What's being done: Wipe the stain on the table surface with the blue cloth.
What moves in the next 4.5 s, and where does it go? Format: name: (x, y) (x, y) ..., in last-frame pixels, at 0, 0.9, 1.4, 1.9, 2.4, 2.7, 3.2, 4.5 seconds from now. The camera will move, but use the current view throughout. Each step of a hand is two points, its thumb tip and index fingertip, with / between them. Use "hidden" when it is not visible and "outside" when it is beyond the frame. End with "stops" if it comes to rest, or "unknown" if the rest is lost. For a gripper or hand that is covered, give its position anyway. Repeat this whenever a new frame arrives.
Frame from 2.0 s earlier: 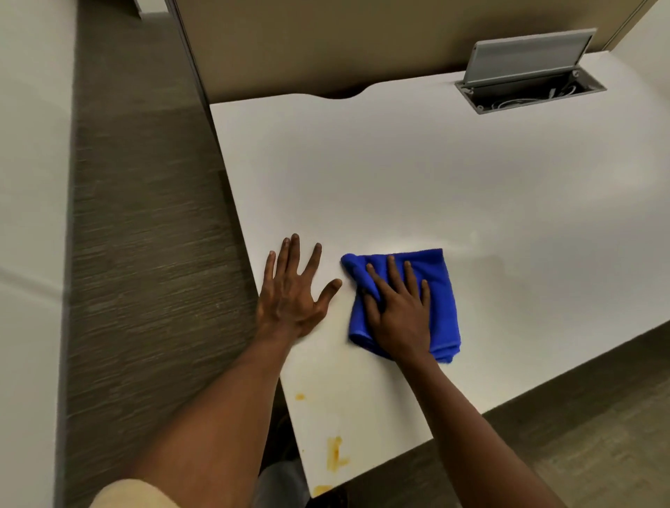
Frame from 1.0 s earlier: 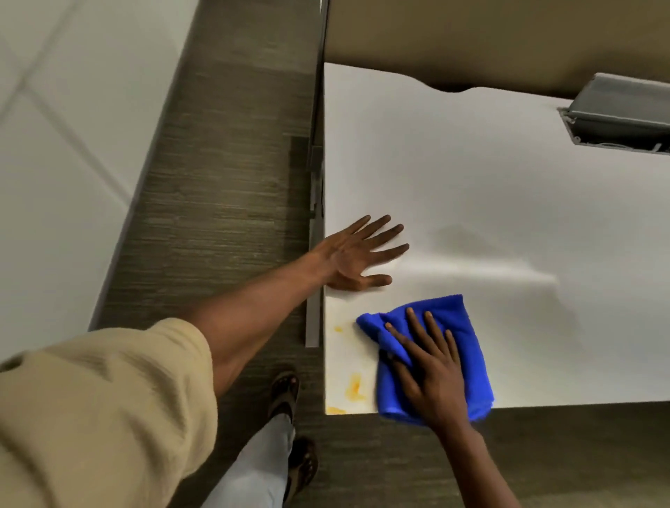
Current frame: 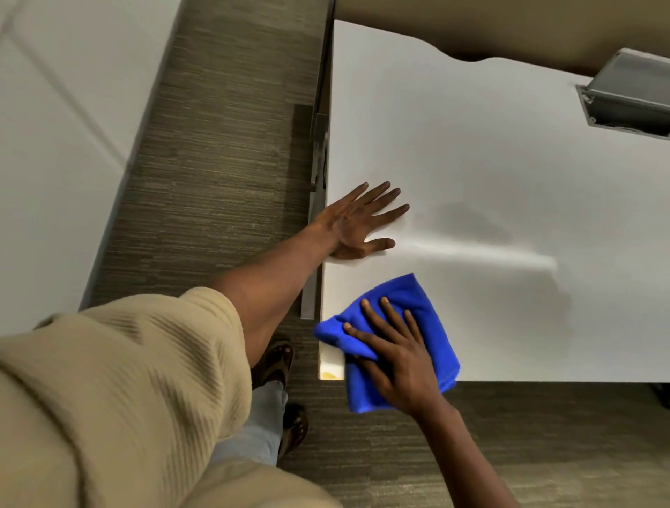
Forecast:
blue microfiber cloth: (390, 341) (399, 316) (378, 334) (388, 343) (392, 339) (385, 349) (385, 350) (408, 373)
left hand: (392, 240)/(404, 202) (390, 236)/(403, 201) (392, 239)/(404, 204) (393, 240)/(403, 204) (394, 241)/(403, 205) (391, 240)/(401, 204) (389, 239)/(400, 202) (388, 301)/(422, 271)
right hand: (361, 348)/(354, 315) (355, 298)/(379, 265) (326, 339)/(349, 290) (342, 365)/(353, 307) (349, 332)/(364, 291) (346, 360)/(349, 318) (354, 354)/(360, 314) (384, 372)/(396, 340)

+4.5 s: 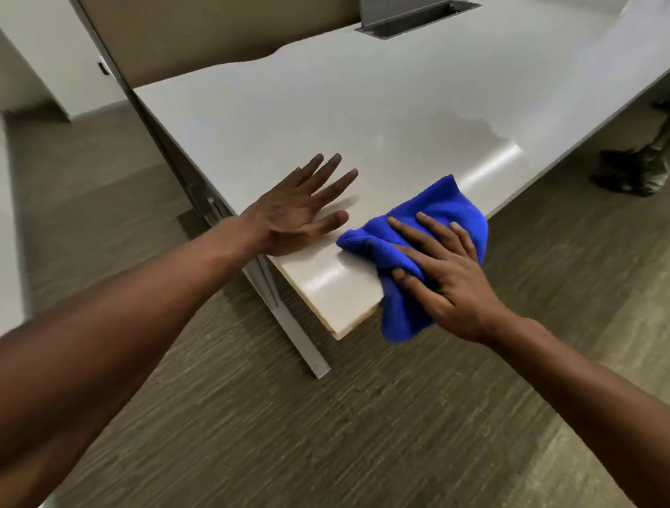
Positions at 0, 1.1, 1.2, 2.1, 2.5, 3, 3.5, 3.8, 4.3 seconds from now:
blue microfiber cloth: (419, 251) (447, 233) (444, 236) (426, 248) (402, 269) (393, 274) (393, 277) (400, 263) (391, 271)
left hand: (342, 212)/(350, 168) (350, 212)/(350, 162) (351, 216)/(352, 165) (353, 211)/(351, 162) (352, 212)/(349, 163) (350, 211)/(344, 163) (350, 212)/(341, 161) stops
right hand: (397, 272)/(381, 236) (422, 282)/(416, 217) (420, 285)/(417, 216) (412, 289)/(396, 235) (380, 316)/(376, 261) (367, 324)/(366, 263) (365, 327)/(365, 264) (379, 316)/(370, 255) (379, 314)/(369, 254)

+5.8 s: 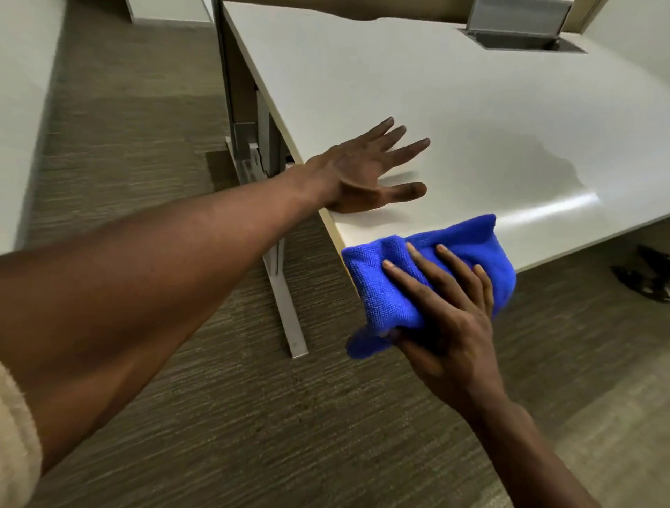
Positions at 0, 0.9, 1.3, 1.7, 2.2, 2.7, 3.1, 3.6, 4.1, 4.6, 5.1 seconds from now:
blue microfiber cloth: (431, 281) (436, 269) (447, 269) (483, 257) (452, 266) (410, 278) (427, 286) (398, 270) (422, 291) (390, 275) (396, 278)
right hand: (381, 325)/(390, 265) (410, 317)/(406, 254) (399, 328)/(406, 248) (442, 310)/(443, 236) (420, 313)/(433, 243) (363, 296)/(380, 258) (395, 318)/(412, 268) (371, 269)/(379, 252) (387, 316)/(409, 282) (349, 293)/(348, 262) (336, 299)/(341, 264)

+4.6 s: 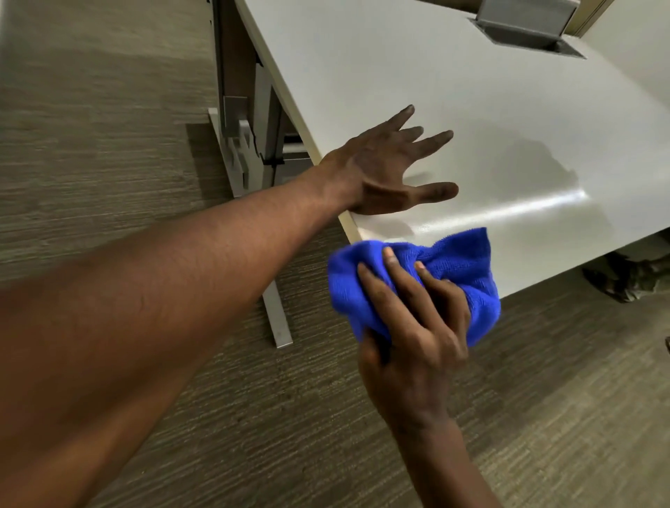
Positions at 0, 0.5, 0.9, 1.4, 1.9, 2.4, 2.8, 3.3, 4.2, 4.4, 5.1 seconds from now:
blue microfiber cloth: (416, 287) (422, 291) (426, 296) (428, 291) (428, 289) (423, 303) (437, 284) (424, 309) (412, 293) (413, 294) (407, 280)
left hand: (455, 186)/(447, 127) (454, 185)/(446, 129) (452, 168)/(446, 121) (445, 174)/(439, 128) (452, 172)/(440, 122) (452, 182)/(440, 131) (460, 176)/(447, 123) (454, 170)/(438, 124) (448, 178)/(431, 136) (445, 183)/(430, 142) (436, 161)/(431, 115)
right hand: (369, 303)/(369, 270) (356, 310)/(359, 270) (372, 337)/(359, 295) (362, 337)/(379, 330) (373, 306)/(372, 269) (378, 318)/(379, 274) (385, 301)/(399, 261) (420, 315)/(409, 272) (377, 298)/(382, 253) (377, 294)/(381, 251) (341, 299)/(357, 228)

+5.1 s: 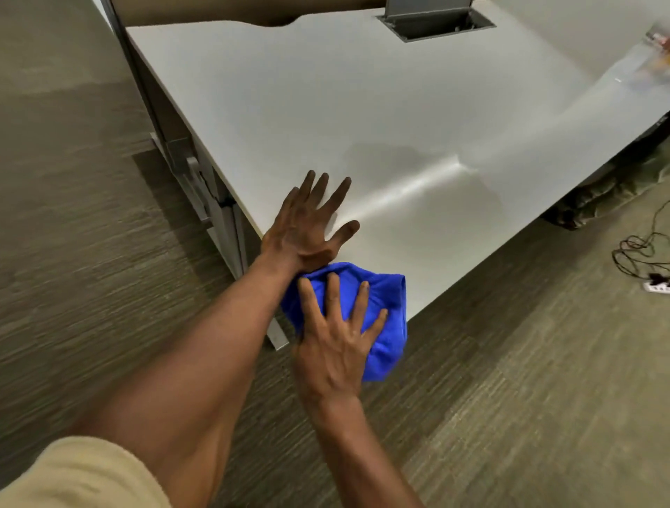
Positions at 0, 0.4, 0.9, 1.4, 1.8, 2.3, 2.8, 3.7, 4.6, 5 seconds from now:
blue microfiber cloth: (350, 317) (354, 325) (369, 295) (378, 278) (361, 303) (396, 291) (348, 281) (401, 252) (425, 157) (454, 208)
left hand: (352, 223)/(344, 179) (347, 211)/(337, 175) (349, 215)/(336, 181) (351, 212)/(337, 178) (342, 201)/(323, 170) (340, 200)/(319, 172) (323, 195)/(304, 169) (329, 194)/(303, 167) (326, 190)/(299, 158) (325, 198)/(302, 162)
right hand: (305, 342)/(305, 287) (322, 314)/(342, 274) (328, 281)/(350, 243) (331, 273)/(358, 233) (295, 304)/(327, 253) (352, 313)/(370, 253) (288, 286)/(310, 238) (367, 275)/(351, 232) (403, 159)/(391, 138) (434, 218)/(412, 192)

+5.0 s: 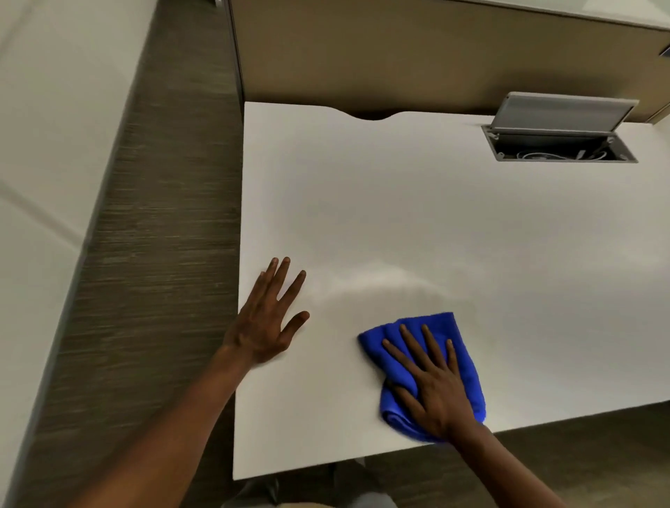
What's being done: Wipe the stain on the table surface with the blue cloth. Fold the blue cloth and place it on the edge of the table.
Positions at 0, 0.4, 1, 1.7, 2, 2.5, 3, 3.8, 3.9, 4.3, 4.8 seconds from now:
blue microfiber cloth: (425, 376) (398, 298) (336, 367) (333, 362) (336, 365) (331, 367) (332, 364) (351, 251) (352, 246) (351, 282) (343, 320)
left hand: (304, 313)/(300, 273) (314, 312)/(305, 270) (313, 321)/(287, 279) (318, 310)/(321, 305) (295, 319)/(300, 306) (283, 322)/(276, 319) (277, 310)/(277, 311) (287, 259)/(282, 246) (283, 250)/(280, 239) (283, 250)/(289, 227) (287, 280)/(276, 244)
right hand: (398, 376)/(396, 337) (352, 293)/(371, 262) (300, 384)/(301, 336) (358, 301)/(369, 290) (371, 310)/(375, 309) (368, 311)/(370, 313) (357, 315)/(362, 310) (417, 248)/(415, 237) (422, 242)/(419, 232) (420, 248)/(421, 242) (398, 263)/(396, 251)

